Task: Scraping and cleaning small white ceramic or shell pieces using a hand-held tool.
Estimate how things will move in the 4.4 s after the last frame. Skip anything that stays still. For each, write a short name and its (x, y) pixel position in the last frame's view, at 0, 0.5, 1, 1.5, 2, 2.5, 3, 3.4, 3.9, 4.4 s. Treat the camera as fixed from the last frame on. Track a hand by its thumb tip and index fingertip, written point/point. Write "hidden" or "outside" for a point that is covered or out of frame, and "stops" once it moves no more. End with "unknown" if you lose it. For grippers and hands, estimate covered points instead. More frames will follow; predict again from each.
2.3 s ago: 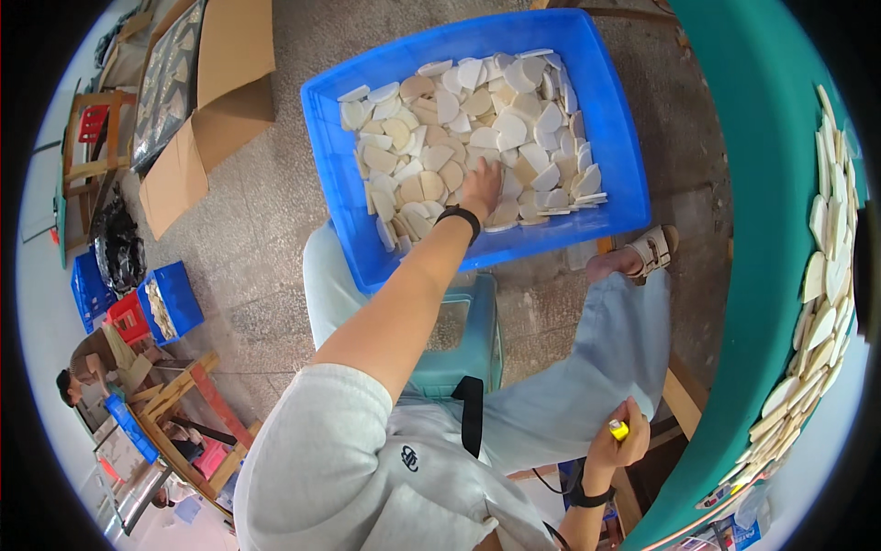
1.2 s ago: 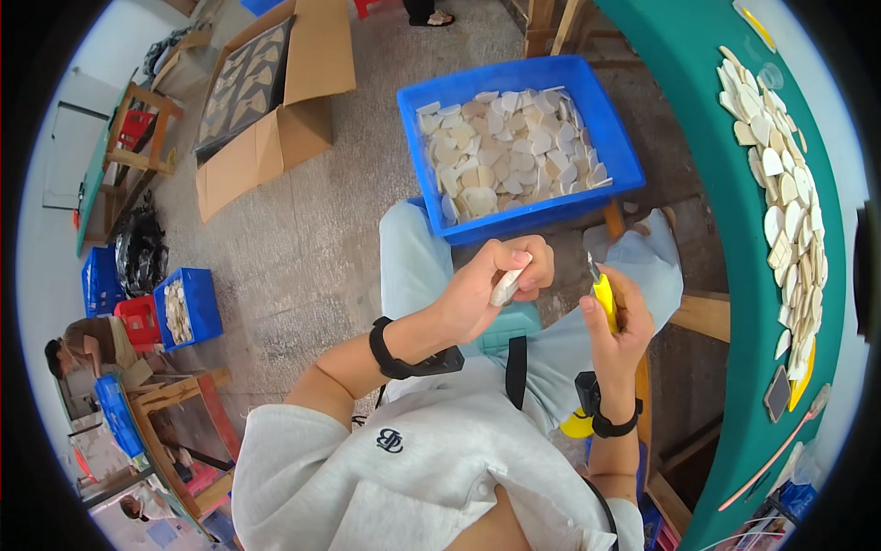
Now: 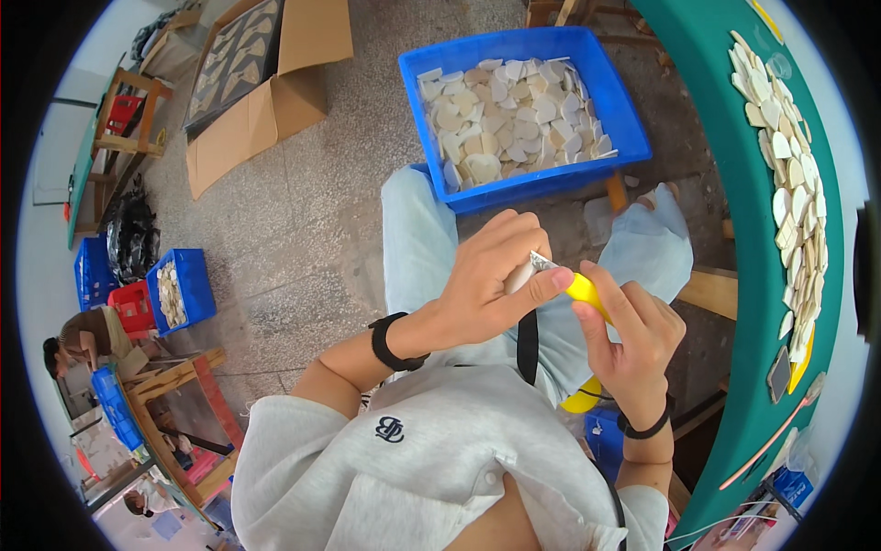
yellow utility knife: (581, 288) (603, 280) (580, 293) (582, 295) (575, 291) (575, 295) (572, 287) (574, 297) (574, 284) (614, 271)
white half-oval piece: (520, 273) (499, 255) (521, 261) (526, 262) (524, 267) (522, 267) (517, 271) (518, 270) (516, 268) (495, 268)
left hand: (566, 284)/(535, 271) (504, 196)/(499, 266) (569, 302)/(534, 266) (569, 289)/(540, 264) (568, 281)/(532, 268) (565, 285)/(530, 272) (564, 280)/(531, 273) (561, 285)/(528, 273) (565, 276)/(526, 271) (512, 226)/(502, 269)
right hand: (575, 305)/(592, 265) (594, 292)/(606, 257) (564, 312)/(581, 270) (567, 310)/(582, 269) (570, 306)/(585, 269) (567, 309)/(581, 271) (568, 303)/(585, 266) (564, 312)/(580, 274) (569, 300)/(587, 261) (604, 280)/(619, 249)

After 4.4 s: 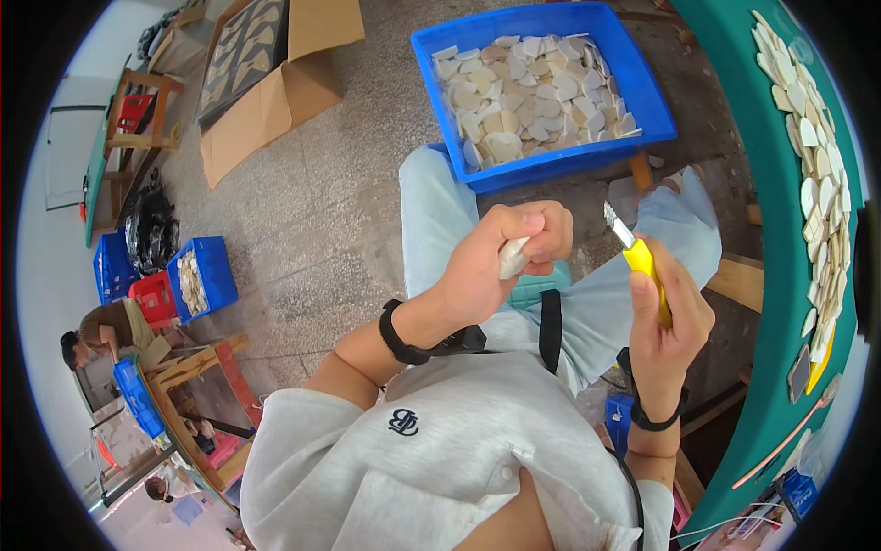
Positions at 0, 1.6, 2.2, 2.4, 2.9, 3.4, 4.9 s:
yellow utility knife: (640, 260) (589, 283) (639, 256) (651, 253) (647, 259) (663, 278) (675, 272)
white half-oval piece: (513, 256) (530, 260) (524, 255) (519, 254) (528, 247) (597, 251) (574, 262)
left hand: (532, 211)/(521, 257) (574, 271)/(546, 256) (537, 215)/(537, 267) (514, 207)/(524, 260) (534, 186)/(527, 254) (610, 202)/(598, 257) (579, 227)/(577, 271)
right hand: (630, 270)/(647, 237) (584, 304)/(601, 265) (619, 270)/(636, 240) (652, 265)/(653, 235) (642, 273)/(641, 252) (662, 286)/(665, 263) (664, 282)/(681, 254)

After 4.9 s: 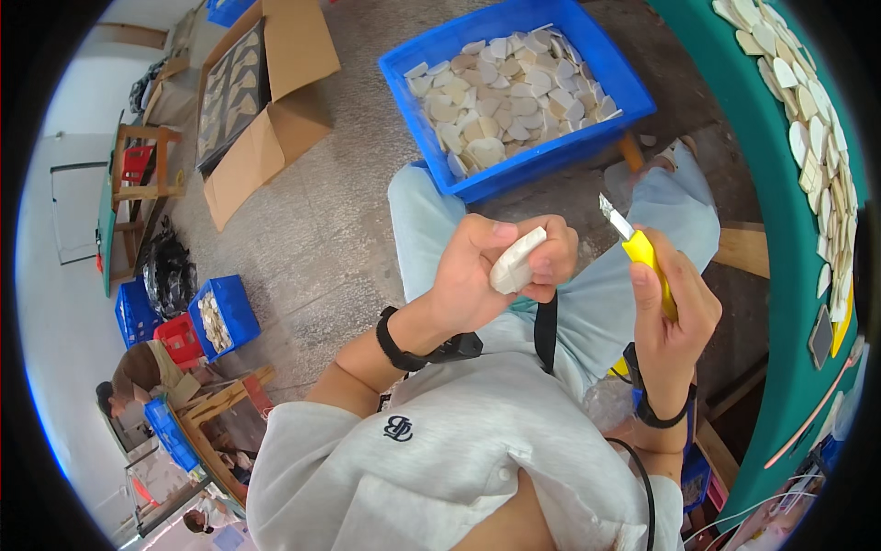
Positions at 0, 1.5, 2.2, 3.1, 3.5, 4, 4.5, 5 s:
yellow utility knife: (640, 252) (628, 251) (804, 247) (708, 247) (700, 234) (674, 226) (625, 231) (608, 234)
white half-oval piece: (516, 260) (510, 251) (770, 202) hidden hidden hidden hidden hidden
cream half-oval piece: hidden hidden hidden hidden (545, 101) (594, 188) (573, 239) (543, 249)
left hand: (511, 225)/(525, 268) (536, 225)/(522, 256) (656, 191)/(651, 159) (530, 118)/(517, 108) (558, 112)/(553, 112) (591, 198)/(614, 160) (547, 243)/(575, 210) (559, 289)/(575, 203)
right hand: (629, 265)/(644, 232) (606, 271)/(626, 237) (791, 227)/(781, 216) (702, 226)/(706, 220) (695, 217)/(698, 212) (643, 219)/(649, 194) (596, 228)/(575, 199) (565, 242)/(563, 209)

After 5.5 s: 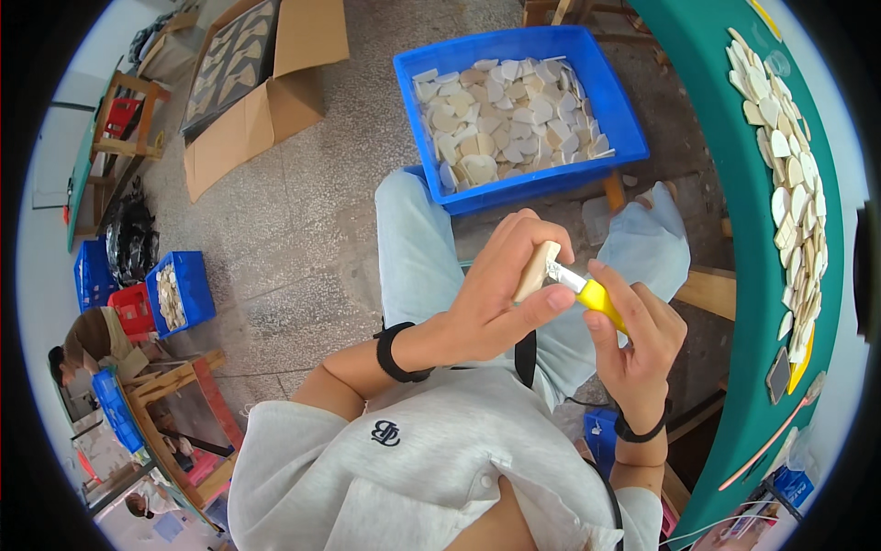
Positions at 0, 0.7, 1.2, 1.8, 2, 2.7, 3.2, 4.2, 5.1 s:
yellow utility knife: (593, 295) (608, 276) (617, 262) (578, 291) (578, 297) (613, 271) (582, 291) (595, 279) (578, 298)
cream half-oval piece: (537, 271) (521, 270) (517, 250) (523, 258) (524, 263) (516, 260) (516, 262) (516, 267) (519, 275)
left hand: (568, 297)/(567, 255) (561, 274)/(546, 261) (529, 234)/(535, 261) (543, 263)/(536, 262) (564, 280)/(536, 262) (510, 226)/(532, 270) (487, 208)/(529, 270) (564, 283)/(534, 268) (566, 287)/(539, 273)

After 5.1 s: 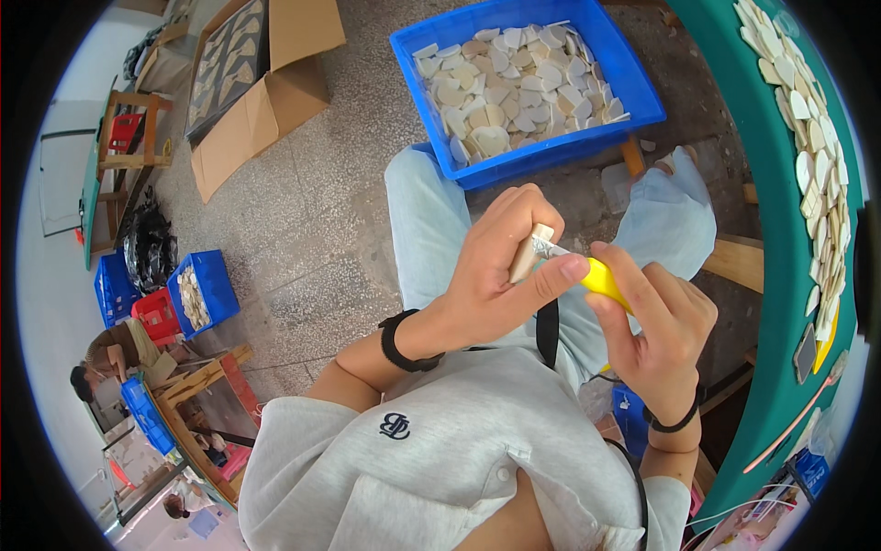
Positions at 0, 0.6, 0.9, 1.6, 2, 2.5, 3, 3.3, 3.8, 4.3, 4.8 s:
yellow utility knife: (596, 275) (592, 268) (631, 222) (658, 253) (852, 265) (696, 235) (700, 230) (689, 209) (693, 213) (668, 236) (678, 218)
cream half-oval piece: (530, 252) (526, 252) (531, 239) (656, 224) hidden hidden hidden hidden hidden hidden hidden
white half-oval piece: hidden hidden hidden hidden hidden hidden hidden (584, 74) (592, 151) (577, 198) (589, 225)
left hand: (582, 264)/(552, 248) (577, 258)/(547, 252) (551, 213)/(549, 249) (664, 220)/(652, 227) (646, 182)/(650, 188) (526, 103)/(530, 91) (549, 95)/(542, 83) (600, 71)/(600, 71) (618, 135)/(626, 126) (584, 172)/(589, 157) (599, 247)/(605, 227)
right hand: (587, 295)/(604, 244) (587, 287)/(606, 242) (613, 241)/(632, 204) (643, 248)/(665, 211) (845, 244)/(853, 244) (692, 226)/(697, 209) (692, 217)/(697, 208) (685, 202)/(691, 187) (673, 211)/(673, 202) (598, 235)/(614, 190) (645, 217)/(624, 198)

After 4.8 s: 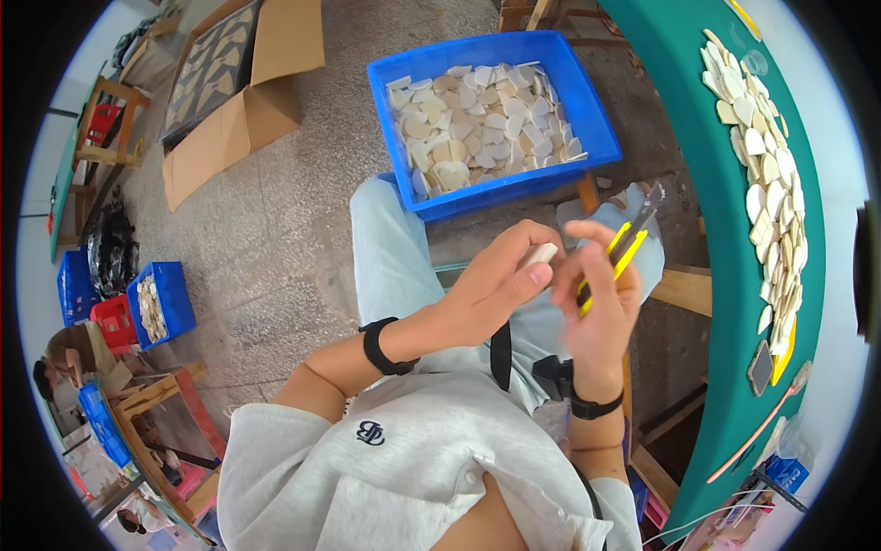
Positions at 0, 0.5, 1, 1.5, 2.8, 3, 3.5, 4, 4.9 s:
yellow utility knife: (619, 251) (567, 301) (564, 294) (560, 298) stops
white half-oval piece: (538, 258) (509, 272) (506, 273) (502, 277) (495, 261) stops
left hand: (546, 277)/(553, 260) (545, 298)/(525, 272) (544, 283)/(522, 268) (542, 286)/(517, 273) (506, 248)/(502, 271) (541, 293)/(512, 265) (541, 287)/(512, 265) (531, 286)/(508, 272) (516, 265)/(507, 273)
right hand: (589, 251)/(571, 234) (555, 317)/(574, 274) (561, 312)/(576, 267) (555, 317)/(572, 275) (549, 313)/(564, 271) stops

